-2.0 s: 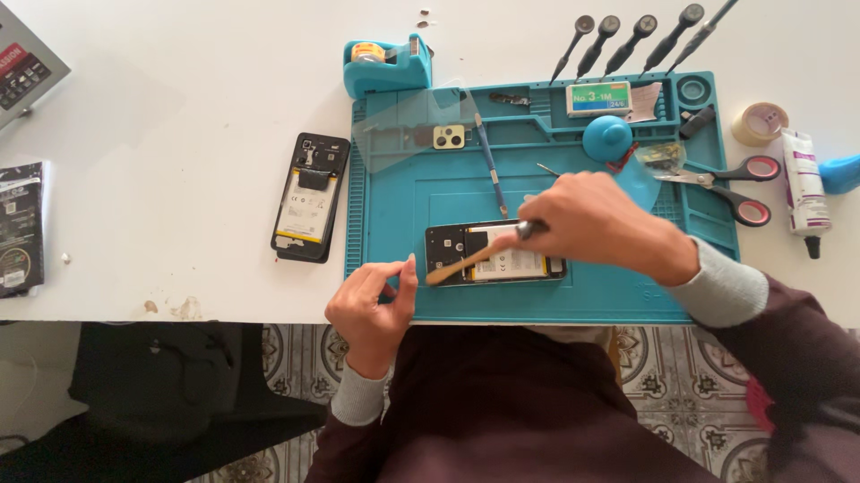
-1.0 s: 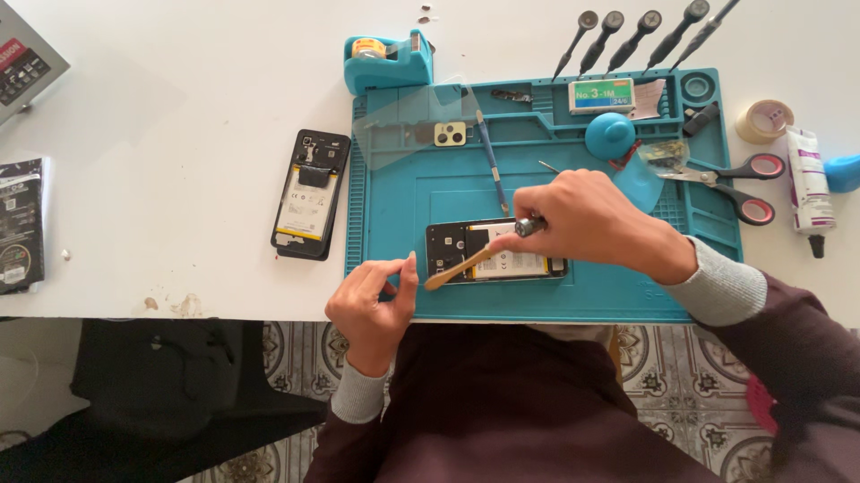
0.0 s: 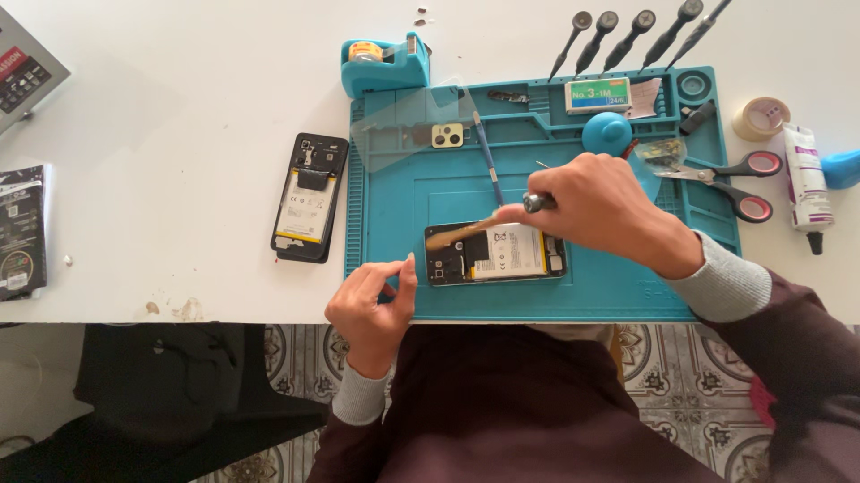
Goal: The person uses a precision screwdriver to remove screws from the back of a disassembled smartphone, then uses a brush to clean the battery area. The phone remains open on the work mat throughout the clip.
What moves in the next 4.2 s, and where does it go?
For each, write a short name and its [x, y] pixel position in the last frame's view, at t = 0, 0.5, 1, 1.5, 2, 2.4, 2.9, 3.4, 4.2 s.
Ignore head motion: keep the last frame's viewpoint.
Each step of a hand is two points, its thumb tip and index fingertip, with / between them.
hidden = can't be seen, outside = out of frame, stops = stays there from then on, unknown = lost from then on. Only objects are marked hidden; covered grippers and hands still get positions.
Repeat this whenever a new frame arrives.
wooden toothbrush: [488, 224] [486, 235] [498, 248] [506, 256] [512, 244] [515, 248] [521, 250] [566, 195] [585, 221]
black precision screwdriver: [542, 201] [538, 209] [550, 213] [555, 212] [561, 202] [564, 200] [568, 194] [628, 143] [637, 158]
right hand: [505, 225]/[552, 218] [506, 228]/[547, 222] [518, 231]/[565, 225] [524, 242]/[574, 222] [529, 230]/[584, 215] [533, 234]/[583, 212] [541, 231]/[591, 216] [585, 186]/[640, 171] [605, 212]/[647, 177]

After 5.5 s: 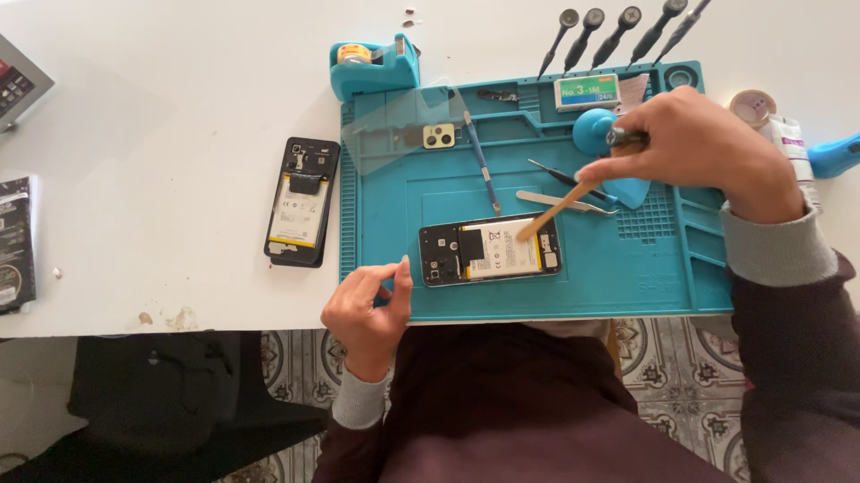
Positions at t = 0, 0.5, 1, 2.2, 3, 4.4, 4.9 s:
wooden toothbrush: [570, 197] [573, 197] [534, 235] [521, 204] [511, 210] [559, 201] [572, 224]
black precision screwdriver: [628, 137] [631, 135] [577, 186] [571, 181] [563, 189] [618, 149] [612, 161]
right hand: [591, 184]/[644, 164] [592, 187]/[647, 159] [548, 218]/[599, 201] [539, 198]/[587, 190] [528, 208]/[578, 203] [582, 200]/[636, 181] [590, 210]/[633, 181]

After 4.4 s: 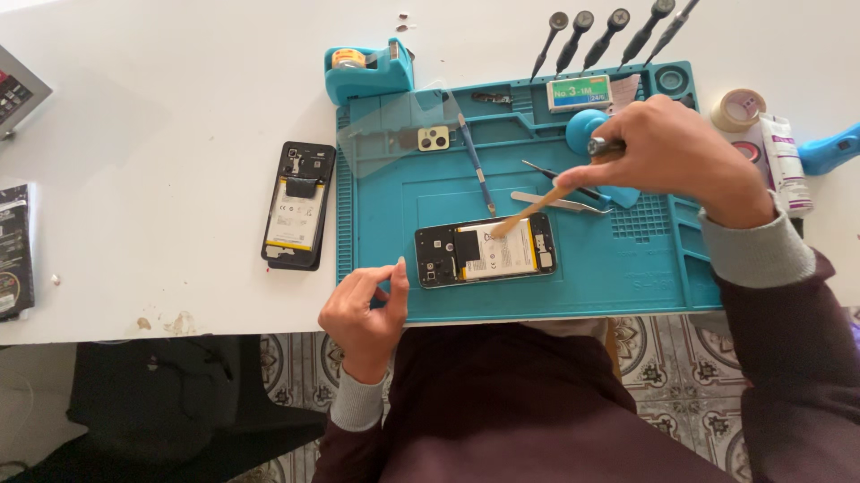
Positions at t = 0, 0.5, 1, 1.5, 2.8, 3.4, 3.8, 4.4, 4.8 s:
wooden toothbrush: [548, 199] [562, 222] [564, 221] [554, 225] [570, 187] [512, 199] [489, 212] [478, 223] [489, 223]
black precision screwdriver: [606, 145] [601, 158] [591, 159] [581, 167] [621, 125] [566, 172] [539, 194] [527, 210] [538, 199]
right hand: [571, 197]/[625, 178] [579, 207]/[621, 177] [572, 211]/[595, 172] [561, 213]/[588, 178] [586, 171]/[629, 153] [530, 192]/[576, 187] [514, 202]/[549, 203] [510, 217]/[534, 216] [504, 210]/[547, 211]

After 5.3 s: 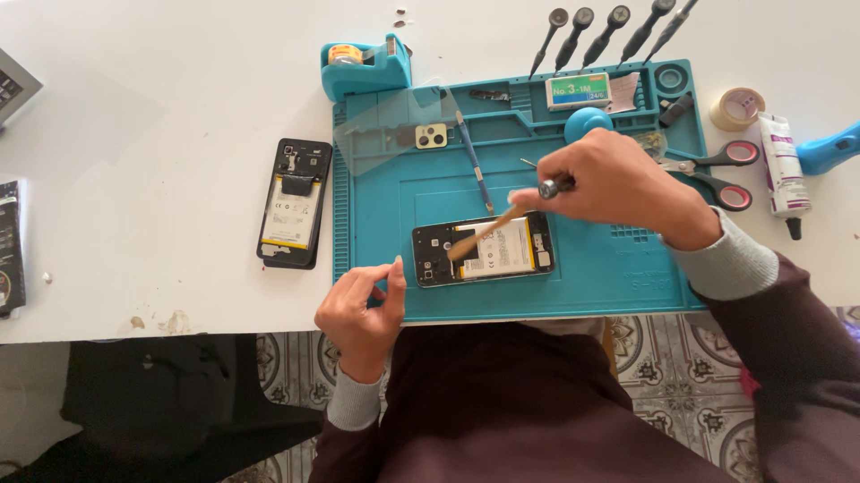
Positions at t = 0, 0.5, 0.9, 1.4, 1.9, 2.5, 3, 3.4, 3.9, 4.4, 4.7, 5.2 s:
wooden toothbrush: [505, 219] [526, 241] [558, 228] [560, 219] [545, 206] [535, 201] [532, 196] [531, 196] [528, 205] [518, 245] [505, 251] [490, 232]
black precision screwdriver: [556, 186] [572, 194] [606, 172] [610, 161] [600, 157] [591, 160] [587, 159] [587, 159] [582, 174] [564, 201] [552, 212] [539, 205]
right hand: [520, 207]/[565, 204] [540, 219]/[584, 206] [569, 204]/[618, 188] [574, 198]/[626, 181] [563, 190]/[617, 178] [552, 187]/[600, 179] [548, 185]/[590, 175] [547, 183]/[589, 175] [550, 196]/[590, 193] [535, 225]/[576, 217] [520, 228]/[571, 221] [508, 218]/[551, 217]

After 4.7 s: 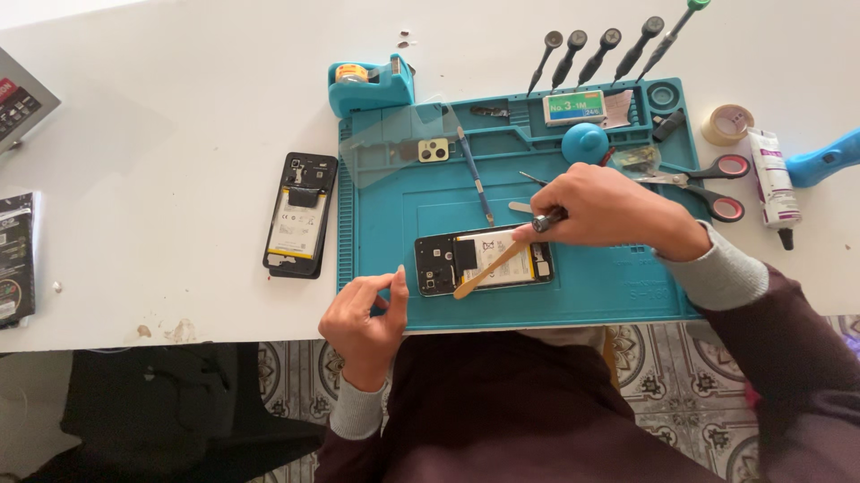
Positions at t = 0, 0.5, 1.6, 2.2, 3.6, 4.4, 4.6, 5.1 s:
wooden toothbrush: [505, 256] [490, 238] [486, 230] [484, 265] [489, 196] [522, 181] stops
black precision screwdriver: [550, 219] [537, 212] [525, 216] [521, 238] [534, 195] [526, 255] [524, 249] [528, 244]
opened smartphone with exposed battery: [484, 259] [484, 259] [484, 259] [484, 259] [484, 259] [494, 263] [500, 264] [502, 255]
right hand: [519, 234]/[568, 228] [507, 225]/[549, 223] [505, 225]/[530, 226] [499, 250]/[527, 243] [514, 204]/[529, 169] [515, 301]/[517, 222] [520, 305]/[524, 226] [517, 303]/[542, 233]

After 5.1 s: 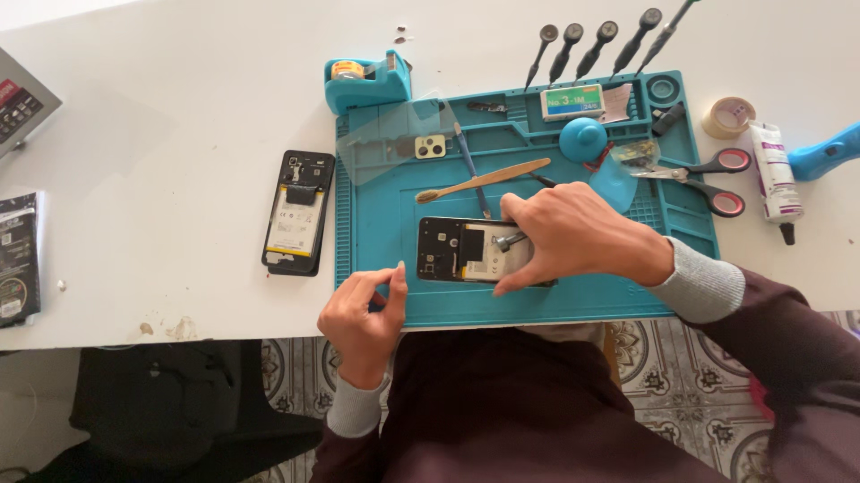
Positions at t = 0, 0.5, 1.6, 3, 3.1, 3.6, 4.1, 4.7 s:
black precision screwdriver: [512, 240] [532, 227] [585, 138] [545, 141] [541, 142] [542, 145] [534, 121] [521, 152]
opened smartphone with exposed battery: [489, 251] [485, 217] [476, 222] [440, 224] stops
second opened black smartphone: [298, 211] [298, 211] [298, 211] [330, 191] [326, 194] [310, 193] [400, 181] [405, 215]
left hand: [400, 266]/[393, 278] [444, 255]/[470, 198] [449, 213]/[489, 189] [356, 194]/[295, 178] [353, 197]/[300, 181] [288, 195]/[329, 188] [358, 192]/[424, 158] [364, 209]/[423, 178]
right hand: [501, 299]/[527, 228] [504, 264]/[509, 211] [555, 137]/[548, 147] [545, 149]/[535, 130] [543, 149]/[534, 130] [542, 152]/[534, 133] [532, 128]/[528, 114] [521, 162]/[530, 149]

